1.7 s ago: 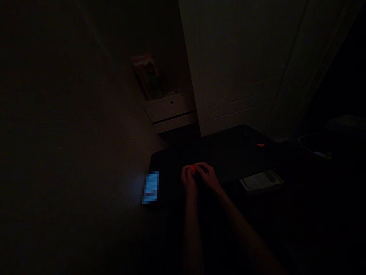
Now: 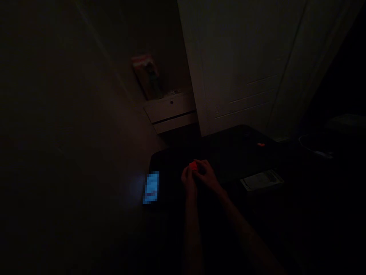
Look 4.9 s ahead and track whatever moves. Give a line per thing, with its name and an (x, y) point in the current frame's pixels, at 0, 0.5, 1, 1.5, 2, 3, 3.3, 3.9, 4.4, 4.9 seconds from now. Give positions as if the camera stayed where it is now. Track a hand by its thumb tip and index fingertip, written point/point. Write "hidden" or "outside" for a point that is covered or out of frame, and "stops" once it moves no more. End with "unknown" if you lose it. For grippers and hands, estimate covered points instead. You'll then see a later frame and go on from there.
right hand: (194, 171)/(193, 160) (193, 169)/(193, 163) (195, 166)/(194, 163) (194, 168)/(194, 163) (197, 164)/(194, 163) (197, 166)/(196, 168) (197, 165)/(195, 168) (196, 165)/(196, 166) stops

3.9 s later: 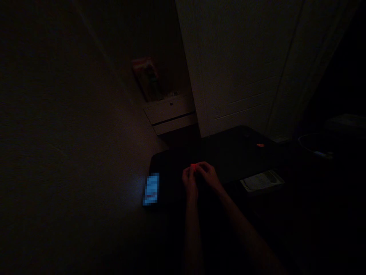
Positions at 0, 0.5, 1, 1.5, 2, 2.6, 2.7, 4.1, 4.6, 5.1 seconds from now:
red clay piece: (193, 167) (194, 167) (193, 167) (193, 168) (194, 167) (200, 168) (207, 162) (224, 160) stops
purple clay piece: (246, 136) (246, 136) (246, 136) (246, 136) (246, 136) (246, 136) (246, 136) (246, 132) (200, 165) (198, 169)
left hand: (192, 166)/(192, 168) (194, 167)/(195, 169) (193, 167)/(194, 169) (192, 168)/(194, 171) (195, 168)/(197, 168) (195, 166)/(197, 167) (196, 166)/(197, 167) (200, 167)/(202, 167) (201, 165)/(201, 165) (200, 168)/(199, 168)
right hand: (196, 166)/(196, 167) (197, 166)/(194, 164) (195, 167)/(194, 166) (195, 168)/(195, 167) (197, 167)/(196, 164) (201, 163)/(200, 166) (209, 159)/(209, 162) (241, 132)/(243, 134) (205, 165)/(207, 164) (200, 168)/(200, 168)

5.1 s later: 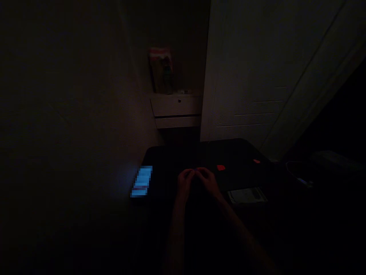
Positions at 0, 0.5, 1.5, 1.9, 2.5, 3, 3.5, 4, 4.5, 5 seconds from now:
purple clay piece: (194, 171) (192, 170) (189, 168) (190, 169) (197, 169) (191, 167) stops

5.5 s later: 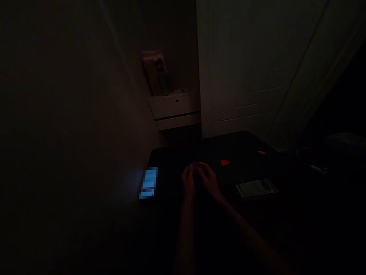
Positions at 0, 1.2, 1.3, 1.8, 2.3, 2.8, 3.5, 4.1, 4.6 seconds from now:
purple clay piece: (194, 166) (198, 168) (199, 168) (199, 167) (198, 168) (193, 180) hidden hidden hidden
left hand: (191, 165)/(194, 166) (192, 167)/(194, 166) (193, 167)/(195, 167) (196, 167)/(198, 168) (197, 168)/(197, 168) (188, 165)/(191, 163) (183, 166)/(192, 156) (181, 171)/(191, 160) (183, 167)/(188, 156)
right hand: (199, 168)/(198, 163) (196, 171)/(197, 166) (197, 169)/(199, 167) (201, 166)/(200, 164) (200, 167)/(199, 167) (191, 181)/(187, 178) (186, 176)/(190, 157) (189, 167)/(191, 150) unknown

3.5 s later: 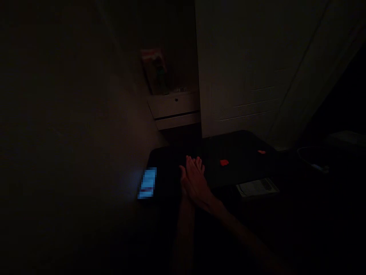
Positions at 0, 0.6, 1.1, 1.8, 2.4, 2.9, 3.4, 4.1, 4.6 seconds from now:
purple clay piece: hidden hidden hidden hidden hidden hidden (193, 178) (200, 177) (198, 191)
left hand: (182, 167)/(191, 156) (180, 171)/(190, 160) (182, 168)/(187, 156) (178, 164)/(181, 152) (176, 166)/(184, 155) (177, 169)/(186, 156) (180, 169)/(193, 156) (205, 179)/(205, 173) (188, 172)/(203, 176)
right hand: (185, 177)/(188, 158) (187, 167)/(189, 150) unknown

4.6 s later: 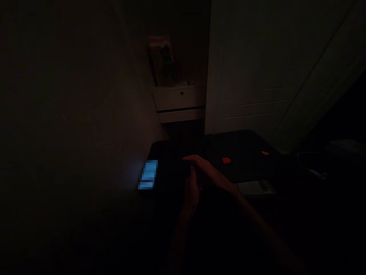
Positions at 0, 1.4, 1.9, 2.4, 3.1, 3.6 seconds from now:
left hand: (191, 166)/(205, 172) (192, 171)/(194, 162) unknown
right hand: (196, 160)/(183, 159) (190, 164)/(194, 146) unknown

